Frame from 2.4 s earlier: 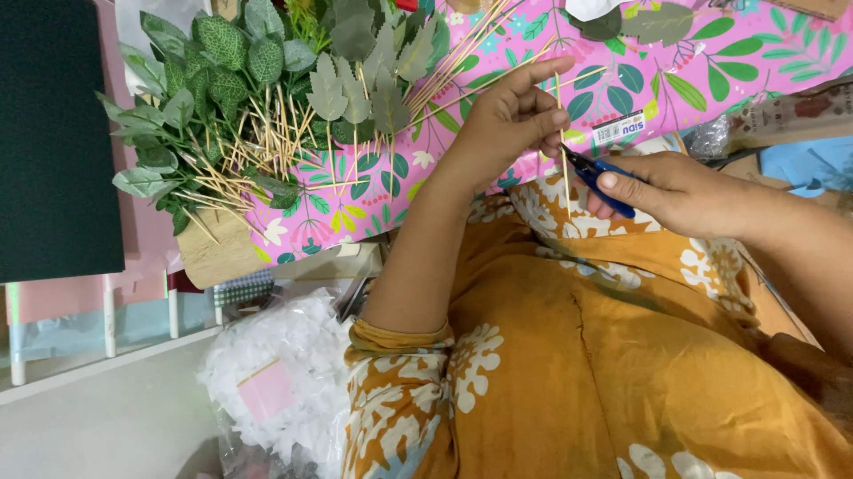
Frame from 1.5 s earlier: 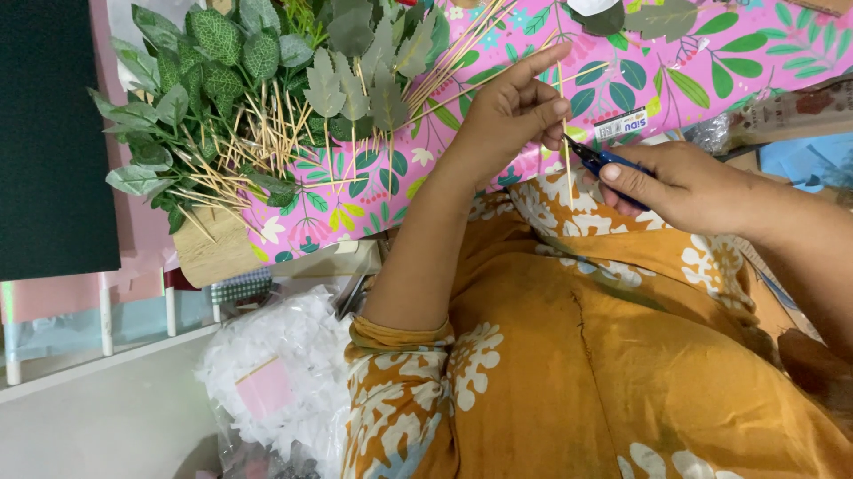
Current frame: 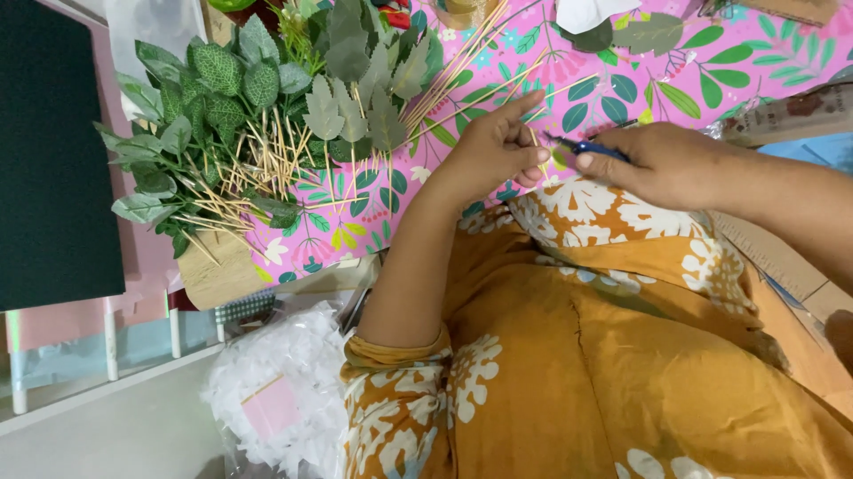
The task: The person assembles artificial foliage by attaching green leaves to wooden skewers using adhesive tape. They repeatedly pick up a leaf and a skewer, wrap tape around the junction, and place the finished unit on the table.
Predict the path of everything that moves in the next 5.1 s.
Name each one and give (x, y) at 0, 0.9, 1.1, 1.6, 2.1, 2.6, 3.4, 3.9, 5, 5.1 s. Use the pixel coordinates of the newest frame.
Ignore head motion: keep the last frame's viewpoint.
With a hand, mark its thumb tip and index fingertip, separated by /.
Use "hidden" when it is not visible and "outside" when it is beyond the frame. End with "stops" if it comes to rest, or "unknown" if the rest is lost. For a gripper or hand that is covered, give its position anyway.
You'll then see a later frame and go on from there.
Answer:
blue-handled cutting pliers: (586, 149) (580, 49) (578, 23) stops
short wooden skewer: (538, 154) (423, 115) (390, 145) (470, 162) (458, 168) (429, 178) (382, 177) (421, 162) (499, 123) (500, 125)
dark green artificial leaf: (589, 36) (589, 36) (589, 36) (589, 36) (589, 36) (589, 36) (589, 36) (589, 36) (560, 60) (564, 59)
left hand: (548, 155)/(541, 93) (418, 107)/(375, 47) (389, 137)/(340, 78) (472, 153)/(453, 108) (459, 159)/(424, 107) (430, 169)/(383, 125) (389, 177)/(312, 152) (443, 170)/(413, 133) (508, 140)/(501, 127) (507, 138)/(500, 132)

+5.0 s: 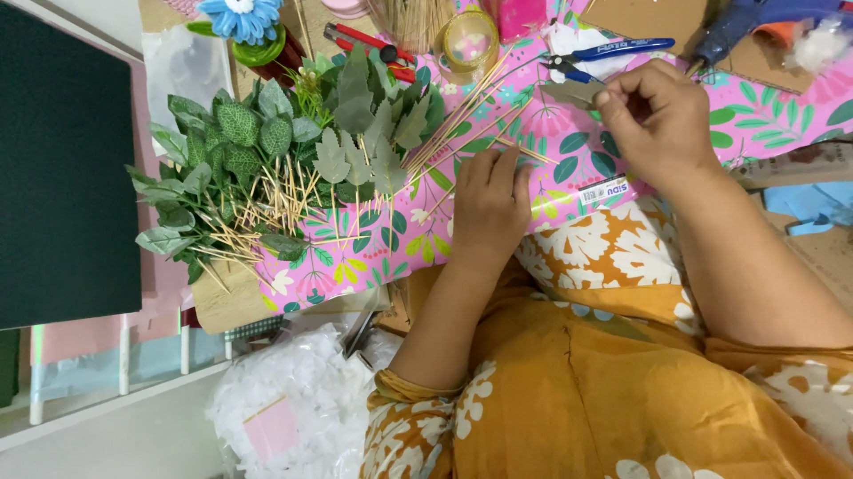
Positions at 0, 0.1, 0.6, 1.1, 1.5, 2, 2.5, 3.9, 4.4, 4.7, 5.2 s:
left hand: (525, 165)/(518, 153) (523, 163)/(517, 157) (513, 182)/(481, 156) (515, 176)/(480, 146) (516, 177)/(484, 147) (495, 200)/(467, 171) (482, 249)/(469, 205) (478, 257)/(462, 204) (479, 252)/(463, 201) (485, 250)/(469, 198) (494, 199)/(489, 185)
right hand: (603, 94)/(608, 100) (605, 93)/(609, 98) (543, 209)/(602, 112) (526, 230)/(566, 155) (526, 205)/(566, 128) (505, 240)/(530, 159) (501, 263)/(530, 187) unknown

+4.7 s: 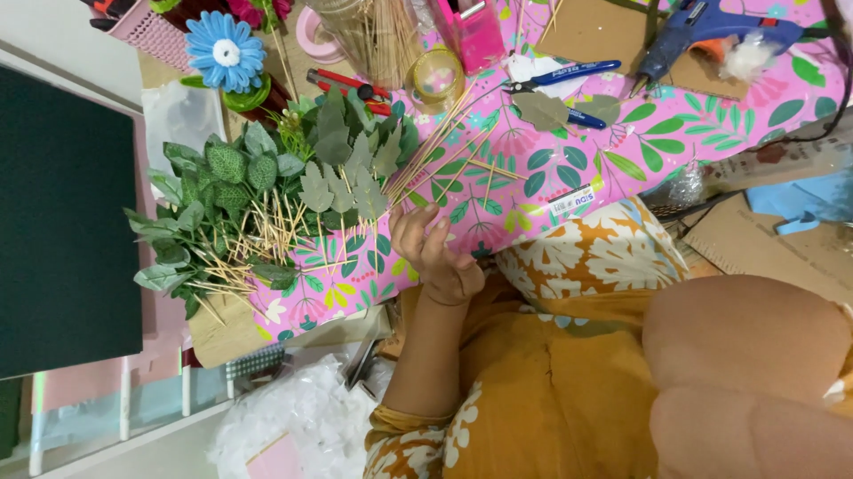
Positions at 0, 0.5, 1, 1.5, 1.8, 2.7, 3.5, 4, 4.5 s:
short wooden skewer: (489, 182) (489, 182) (489, 182) (489, 182) (484, 181) (494, 190) (502, 200) (505, 211) (510, 217)
dark green artificial leaf: (541, 110) (541, 110) (541, 110) (540, 109) (541, 107) (534, 121) (526, 119) (539, 155) (541, 162)
left hand: (467, 267)/(448, 218) (471, 218)/(465, 205) (452, 203)/(448, 198) (475, 194)/(483, 203) (487, 187)/(487, 186) (498, 193)/(498, 169) (504, 206)/(506, 193) (510, 212)/(512, 220) (510, 216)/(515, 224)

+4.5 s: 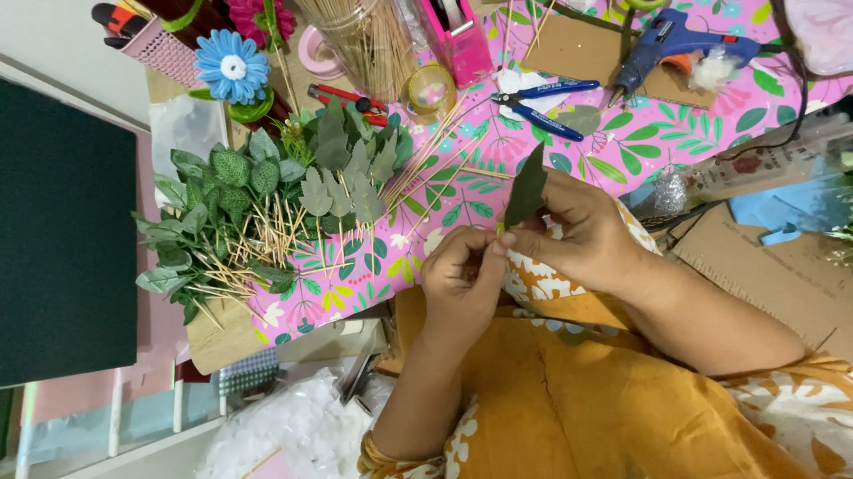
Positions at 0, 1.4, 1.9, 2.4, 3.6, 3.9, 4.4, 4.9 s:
short wooden skewer: (498, 238) (483, 246) (496, 258) (481, 260) (507, 307) (466, 262) (451, 262) (460, 257)
dark green artificial leaf: (526, 188) (518, 206) (539, 220) (506, 224) (527, 280) (447, 228) (427, 227) (439, 217)
left hand: (499, 237)/(504, 246) (484, 250)/(485, 256) (499, 262)/(499, 268) (484, 261)/(486, 266) (520, 290)/(523, 292) (471, 261)/(486, 266) (456, 259)/(468, 265) (466, 252)/(474, 263)

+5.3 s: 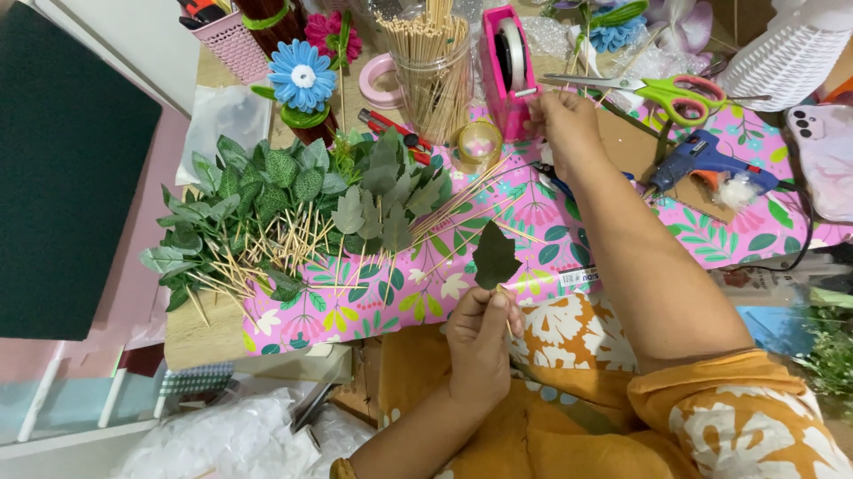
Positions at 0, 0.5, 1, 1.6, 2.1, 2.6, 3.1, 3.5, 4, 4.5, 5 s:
short wooden skewer: (501, 299) (499, 299) (495, 294) (548, 293) (551, 296) (559, 311) stops
dark green artificial leaf: (494, 257) (490, 254) (493, 231) (582, 243) (575, 245) (610, 279) (608, 264) (603, 254) (598, 262) (618, 268) (615, 274)
strip of clear tape: (530, 96) (531, 101) (536, 264) (556, 286) (557, 289) (568, 309) (568, 302) (567, 299) (569, 304) stops
left hand: (501, 297)/(504, 312) (498, 296)/(508, 305) (494, 279)/(502, 284) (549, 297)/(550, 307) (548, 298)/(551, 303) (551, 309)/(556, 323) (554, 302)/(558, 315) (557, 305)/(561, 314) (559, 310)/(564, 326) stops
right hand: (538, 100)/(535, 108) (532, 108)/(539, 115) (545, 267)/(549, 277) (561, 292)/(563, 293) (553, 295)/(569, 294) (560, 303)/(568, 301) (559, 312)/(561, 305) (562, 305)/(569, 300) (565, 311)/(571, 306) (566, 309)/(564, 298) (561, 314)/(563, 302)

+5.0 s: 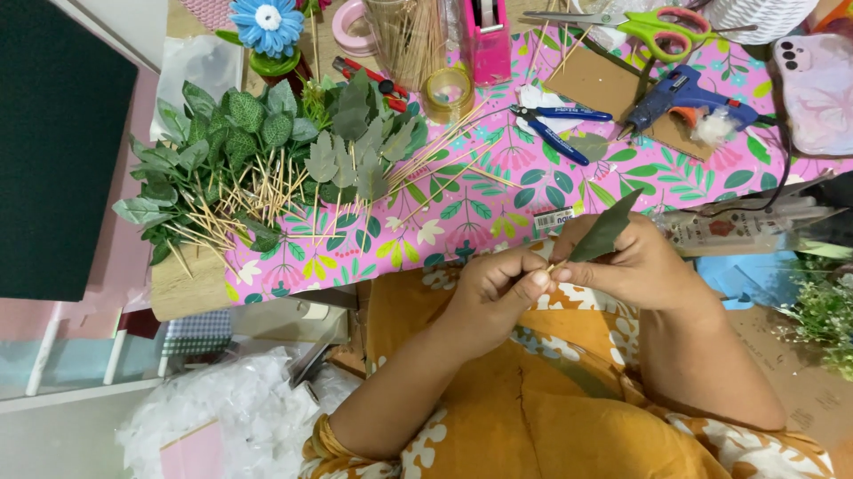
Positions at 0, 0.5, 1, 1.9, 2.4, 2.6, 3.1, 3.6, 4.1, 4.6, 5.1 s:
short wooden skewer: (548, 270) (546, 272) (537, 254) (548, 270) (548, 275) (549, 274) (550, 267) (541, 261) (550, 270) (559, 269) (556, 265)
dark green artificial leaf: (604, 230) (606, 232) (610, 234) (603, 243) (606, 245) (604, 242) (618, 238) (615, 245) (612, 244) (626, 246) (618, 237)
left hand: (549, 267)/(552, 286) (547, 268)/(552, 284) (541, 257)/(541, 251) (546, 268)/(546, 279) (544, 274)/(544, 285) (546, 275)/(547, 283) (545, 267)/(550, 277) (542, 256)/(547, 262) (546, 267)/(547, 276) (561, 270)/(559, 266) (553, 266)/(563, 270)
right hand: (548, 274)/(550, 261) (547, 272)/(539, 268) (546, 253)/(543, 242) (555, 275)/(557, 269) (548, 276)/(547, 277) (548, 275)/(552, 277) (543, 262)/(557, 267) (545, 258)/(556, 263) (560, 273)/(557, 272) (570, 267)/(574, 263) (568, 267)/(570, 267)

